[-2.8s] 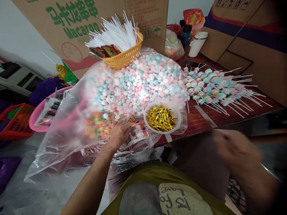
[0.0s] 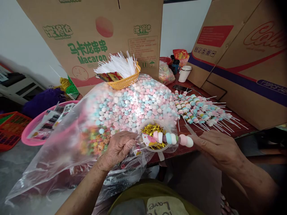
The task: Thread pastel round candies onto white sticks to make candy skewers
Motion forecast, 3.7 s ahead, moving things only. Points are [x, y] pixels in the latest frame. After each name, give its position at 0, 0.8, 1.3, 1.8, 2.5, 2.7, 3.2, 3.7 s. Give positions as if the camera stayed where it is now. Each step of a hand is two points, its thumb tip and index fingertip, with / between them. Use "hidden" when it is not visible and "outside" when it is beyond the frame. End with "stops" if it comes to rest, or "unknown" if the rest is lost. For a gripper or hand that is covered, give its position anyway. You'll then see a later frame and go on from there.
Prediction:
clear printed candy wrapper: [144, 141] [145, 142] [146, 141] [153, 142] [146, 139] [145, 139] [143, 141] [149, 143]
pastel candy skewer: [173, 139] [172, 143] [171, 142] [165, 120] [175, 128] [174, 137] [173, 143] [157, 126]
left hand: [134, 141]/[141, 142] [137, 141]/[141, 140] [139, 141]/[143, 139] [149, 142]/[145, 146] [138, 145]/[145, 141] [136, 142]/[143, 138] [135, 144]/[142, 143] [140, 146]/[147, 143]
right hand: [195, 142]/[185, 139] [199, 144]/[189, 141] [196, 144]/[186, 142] [166, 137]/[163, 142] [192, 138]/[183, 132] [196, 141]/[185, 136] [205, 143]/[190, 141] [159, 143]/[157, 143]

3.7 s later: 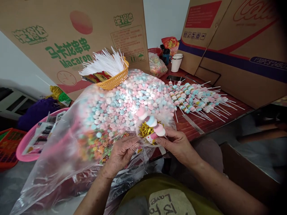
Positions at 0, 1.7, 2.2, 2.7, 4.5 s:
pastel candy skewer: [152, 122] [171, 137] [168, 139] hidden [166, 140]
left hand: [138, 145]/[144, 140] [132, 144]/[139, 141] [133, 141]/[140, 138] [131, 143]/[139, 140] [140, 149]/[146, 144]
right hand: [155, 140]/[154, 139] [193, 134]/[182, 131] [195, 138]/[181, 132] unknown

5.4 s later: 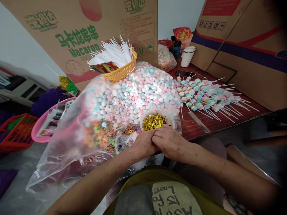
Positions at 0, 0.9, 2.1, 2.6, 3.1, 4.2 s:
clear printed candy wrapper: [134, 139] [141, 142] hidden [129, 136] hidden [136, 142]
pastel candy skewer: hidden [142, 142] hidden [130, 135] hidden [136, 142]
left hand: [160, 148]/[159, 137] [152, 141]/[150, 145] unknown
right hand: [157, 142]/[159, 144] [148, 138]/[148, 140] [146, 148]/[156, 154] [184, 121]/[186, 126] [155, 121]/[155, 124] [148, 132]/[147, 132]

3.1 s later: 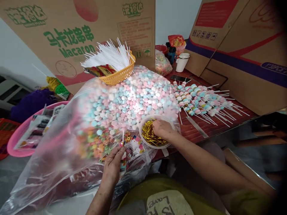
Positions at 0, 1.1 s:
right hand: [155, 127]/[156, 130] [150, 141]/[149, 141]

